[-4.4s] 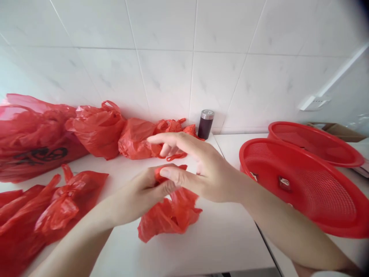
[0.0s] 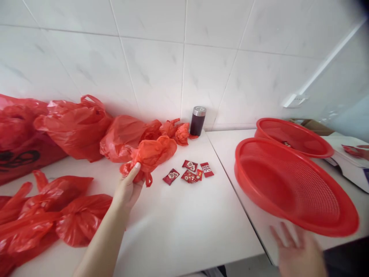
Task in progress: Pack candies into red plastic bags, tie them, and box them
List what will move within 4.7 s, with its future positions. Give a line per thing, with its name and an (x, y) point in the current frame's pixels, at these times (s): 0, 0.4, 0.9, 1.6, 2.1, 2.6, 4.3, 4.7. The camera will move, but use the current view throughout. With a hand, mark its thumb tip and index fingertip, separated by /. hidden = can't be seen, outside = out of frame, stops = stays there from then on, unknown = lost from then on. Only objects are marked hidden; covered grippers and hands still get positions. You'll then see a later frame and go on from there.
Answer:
bunch of red candy packets: (190, 172) (190, 172) (190, 172) (190, 172) (190, 172) (190, 172) (195, 171) (169, 194)
small red plastic bag: (150, 156) (160, 163) (210, 150) (192, 183) (189, 223) (166, 221) (178, 210) (167, 204)
left hand: (141, 163)/(140, 161) (157, 168)/(156, 167) (159, 139)/(158, 135) (170, 196)/(172, 188) (171, 198)/(172, 201) (139, 249)/(143, 250) (168, 199)/(169, 193) (124, 194)/(121, 183)
right hand: (284, 225)/(279, 220) (174, 167)/(176, 155) (223, 148)/(222, 144) (212, 169)/(212, 167) (205, 180)/(193, 168) unknown

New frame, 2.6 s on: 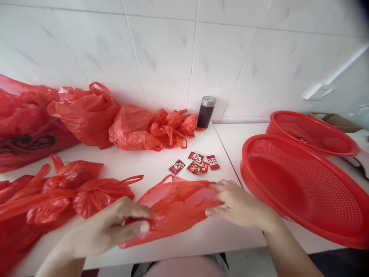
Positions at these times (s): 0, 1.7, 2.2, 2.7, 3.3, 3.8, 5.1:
bunch of red candy packets: (196, 164) (204, 161) (174, 182) (187, 195) hidden hidden hidden
small red plastic bag: (173, 208) (184, 198) (173, 192) (167, 196) (170, 167) (171, 187) (170, 201)
left hand: (146, 231)/(150, 232) (174, 188)/(175, 182) (131, 180)/(129, 170) unknown

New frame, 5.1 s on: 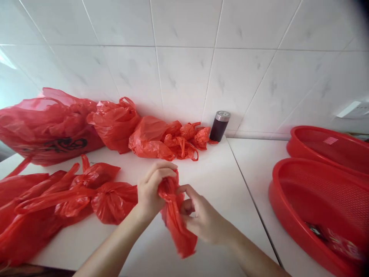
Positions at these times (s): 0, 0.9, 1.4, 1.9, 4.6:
red plastic colander: (323, 215) (323, 215) (323, 215) (323, 215) (272, 173)
small red plastic bag: (178, 215) (187, 205) (178, 201) hidden (133, 163)
bunch of assorted wrapped candies: (334, 240) (334, 240) (334, 240) (334, 240) (253, 190)
left hand: (179, 183)/(177, 180) (178, 191)/(192, 177) (154, 195)/(160, 173) unknown
right hand: (179, 207)/(177, 194) (207, 167)/(209, 165) (203, 159)/(205, 157) (213, 146)/(212, 149) unknown

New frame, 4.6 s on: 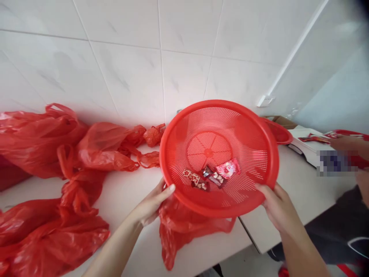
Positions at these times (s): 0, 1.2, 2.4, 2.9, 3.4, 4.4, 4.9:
red plastic colander: (219, 158) (208, 119) (209, 144) (244, 167) (271, 185) (241, 175) (241, 175)
translucent red plastic bag: (187, 227) (194, 217) (203, 211) (201, 218) (215, 234) (162, 177) (144, 207)
bunch of assorted wrapped candies: (211, 175) (203, 159) (201, 188) (195, 199) (201, 205) hidden hidden
left hand: (174, 185)/(177, 175) (180, 191)/(178, 193) (170, 177)/(168, 170) (184, 198)/(181, 201) (189, 194)/(188, 202) (90, 142)/(108, 131) unknown

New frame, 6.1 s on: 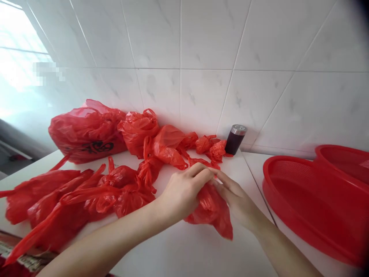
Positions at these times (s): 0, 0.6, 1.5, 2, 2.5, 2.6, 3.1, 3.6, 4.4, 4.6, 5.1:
knotted red plastic bag: (134, 202) (134, 202) (134, 202) (134, 202) (134, 202) (134, 202) (136, 210) (136, 217) (111, 244) (83, 228) (94, 213)
small red plastic bag: (149, 169) (149, 169) (149, 169) (149, 169) (149, 169) (149, 169) (149, 169) (149, 169) (149, 169) (149, 169) (136, 191)
translucent red plastic bag: (210, 206) (200, 224) (83, 139) outside (135, 234) (172, 230) (175, 231) stops
knotted red plastic bag: (118, 181) (118, 181) (118, 181) (118, 181) (118, 181) (118, 181) (118, 181) (79, 217) (79, 199) (79, 195) (84, 187)
left hand: (197, 187)/(211, 188) (166, 222)/(171, 227) (78, 129)/(74, 126) outside/(8, 162) (130, 201)/(142, 198) (140, 200)/(149, 192) (73, 184)/(70, 182) (57, 193)/(61, 188) unknown
right hand: (213, 177)/(202, 173) (237, 206)/(236, 217) (237, 213)/(236, 211) unknown

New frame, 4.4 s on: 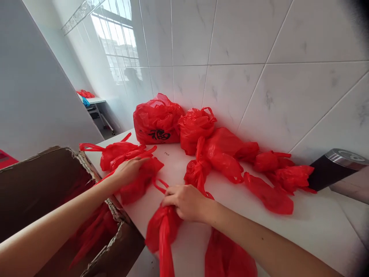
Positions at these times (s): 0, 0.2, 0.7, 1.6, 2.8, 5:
knotted red plastic bag: (163, 227) (148, 202) (151, 190) (172, 200) (277, 223) (277, 223)
small red plastic bag: (197, 172) (197, 172) (185, 185) (206, 206) hidden hidden
crumpled empty red plastic bag: (269, 195) (269, 195) (269, 195) (269, 195) (274, 192) (271, 272)
knotted red plastic bag: (145, 174) (145, 171) (149, 165) (149, 165) hidden hidden
right hand: (174, 205)/(161, 208) (169, 185)/(156, 176) (192, 179)/(186, 177) (216, 187)/(202, 174) unknown

